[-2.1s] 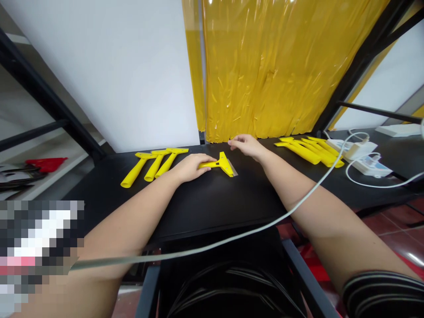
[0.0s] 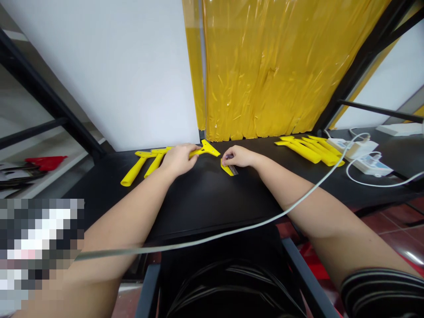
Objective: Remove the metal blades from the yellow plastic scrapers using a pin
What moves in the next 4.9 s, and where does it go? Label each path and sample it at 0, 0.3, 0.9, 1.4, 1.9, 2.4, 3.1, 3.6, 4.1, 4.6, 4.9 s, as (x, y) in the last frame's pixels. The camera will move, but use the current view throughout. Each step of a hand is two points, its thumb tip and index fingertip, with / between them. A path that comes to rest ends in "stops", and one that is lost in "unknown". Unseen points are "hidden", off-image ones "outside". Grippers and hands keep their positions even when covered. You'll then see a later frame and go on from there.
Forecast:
thin pin tool with red handle: (230, 156) (245, 162) (236, 158) (229, 155) hidden hidden (245, 144) (234, 156) (247, 150) (253, 141) (253, 140)
small yellow clamp plate: (227, 169) (227, 169) (227, 169) (227, 169) (223, 165) (229, 155) hidden hidden (247, 146) stops
left hand: (197, 155)/(200, 149) (202, 156)/(206, 149) (206, 157)/(209, 150) (195, 154)/(197, 149) (196, 156)/(198, 151) stops
right hand: (224, 163)/(223, 164) (222, 148)/(222, 148) (221, 151)/(221, 151) (224, 163)/(223, 163) (220, 172)/(221, 167) (231, 162)/(231, 160) (239, 150)/(239, 147) (234, 159)/(233, 161) (250, 157)/(247, 159) (252, 145)/(251, 145) (251, 146)/(250, 147)

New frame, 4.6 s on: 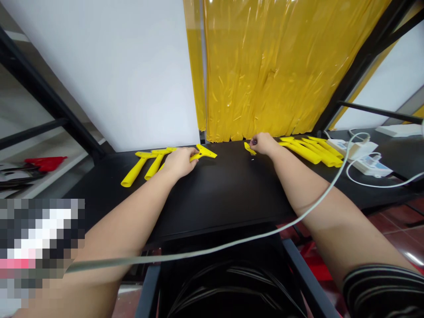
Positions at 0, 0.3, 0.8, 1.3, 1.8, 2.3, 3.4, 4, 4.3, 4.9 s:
yellow plastic scraper: (198, 155) (198, 156) (199, 156) (202, 154) (229, 160) (240, 150) (248, 148) (248, 141) stops
yellow plastic scraper: (167, 163) (167, 163) (167, 163) (167, 163) (167, 163) (167, 163) (172, 160) (193, 164) (211, 172) (213, 173)
thin pin tool with red handle: (254, 142) (254, 141) (253, 149) (257, 137) hidden hidden hidden (240, 133) (228, 149) (226, 151)
metal scraper blade: hidden hidden hidden hidden hidden hidden hidden (207, 158) (227, 171) (228, 175)
left hand: (196, 159)/(198, 153) (196, 160)/(198, 154) (197, 160)/(198, 154) (199, 162)/(202, 152) (228, 153)/(227, 149) (229, 158)/(232, 154) (177, 162)/(176, 157) (195, 171)/(195, 164) (209, 174)/(214, 172) (210, 174)/(218, 172)
right hand: (253, 146)/(251, 146) (252, 147)/(251, 148) (253, 157)/(250, 157) (253, 143)/(254, 143) (225, 162)/(231, 158) (242, 158)/(245, 153) (245, 155)/(253, 151) (234, 133)/(233, 136) (223, 139)/(227, 138) (222, 141)/(232, 139)

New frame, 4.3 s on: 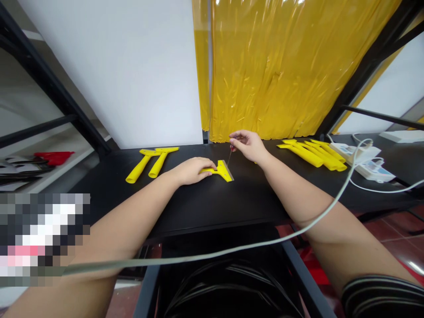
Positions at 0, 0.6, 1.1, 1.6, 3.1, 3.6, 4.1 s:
right hand: (227, 139)/(230, 138) (225, 141)/(235, 139) (224, 142)/(234, 140) (225, 142)/(234, 141) (232, 128)/(230, 139) stops

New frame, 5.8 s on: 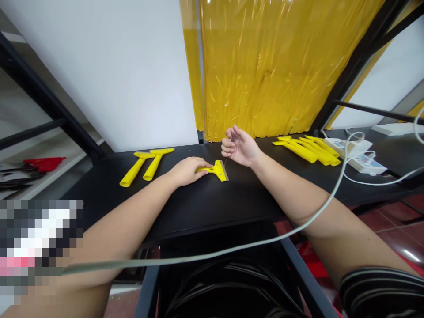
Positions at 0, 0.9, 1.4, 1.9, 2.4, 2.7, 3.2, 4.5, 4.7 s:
thin pin tool with red handle: (227, 156) (217, 160) (218, 162) (220, 160) (220, 162) (221, 161) (219, 162) (248, 167) (245, 171)
right hand: (230, 124)/(230, 137) (211, 148)/(221, 147) (214, 139)/(219, 145) (219, 135)/(224, 145) (217, 137)/(219, 145) (218, 134)/(220, 144) (217, 137)/(220, 143) (222, 155)/(224, 156) (220, 164)/(222, 164)

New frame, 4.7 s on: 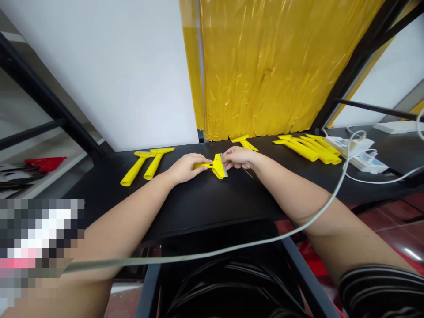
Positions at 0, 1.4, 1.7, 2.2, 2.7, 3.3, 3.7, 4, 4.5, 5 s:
yellow plastic scraper: (208, 165) (208, 165) (209, 165) (210, 161) (211, 162) (200, 159) (197, 154) (200, 153) (192, 158) (190, 178)
thin pin tool with red handle: (246, 170) (238, 171) (235, 174) (231, 171) (235, 171) (239, 169) (242, 168) (236, 169) (226, 153) (233, 158)
left hand: (207, 168)/(213, 163) (207, 168)/(214, 164) (205, 167)/(212, 164) (206, 162)/(212, 159) (207, 164)/(212, 161) (197, 161)/(202, 157) (197, 158)/(200, 152) (200, 157)/(203, 150) (197, 161)/(197, 152) (198, 168)/(196, 164)
right hand: (221, 163)/(222, 163) (215, 161)/(216, 155) (214, 162)/(218, 155) (212, 157)/(219, 151) (214, 156)/(217, 154) (218, 159)/(218, 161) (215, 155)/(215, 153) (214, 158)/(215, 149) (218, 161)/(217, 161) (232, 168)/(227, 166)

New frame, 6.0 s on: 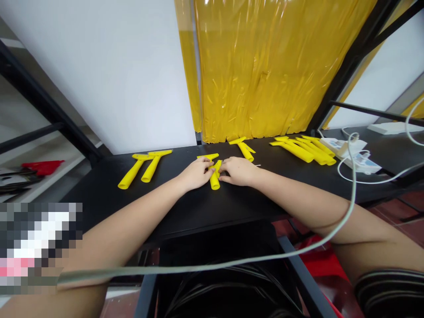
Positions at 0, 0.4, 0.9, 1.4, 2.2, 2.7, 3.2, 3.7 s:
yellow plastic scraper: (213, 173) (220, 161) (226, 155) stops
yellow plastic scraper: (152, 166) (152, 166) (152, 166) (152, 166) (158, 157) (157, 155) (168, 163) (186, 162)
thin pin tool with red handle: (256, 165) (258, 148) (263, 144) (262, 146) hidden hidden (262, 214) (253, 128)
small yellow clamp plate: (218, 167) (224, 156) (229, 152) stops
left hand: (214, 169)/(215, 166) (222, 158)/(222, 156) (227, 152)/(226, 151) (226, 152)/(227, 150) (164, 161)/(163, 156) (163, 162)/(162, 155) (173, 163)/(176, 156) (190, 168)/(193, 158)
right hand: (220, 178)/(221, 176) (228, 165)/(227, 164) (235, 159)/(234, 157) (234, 159)/(234, 159) unknown

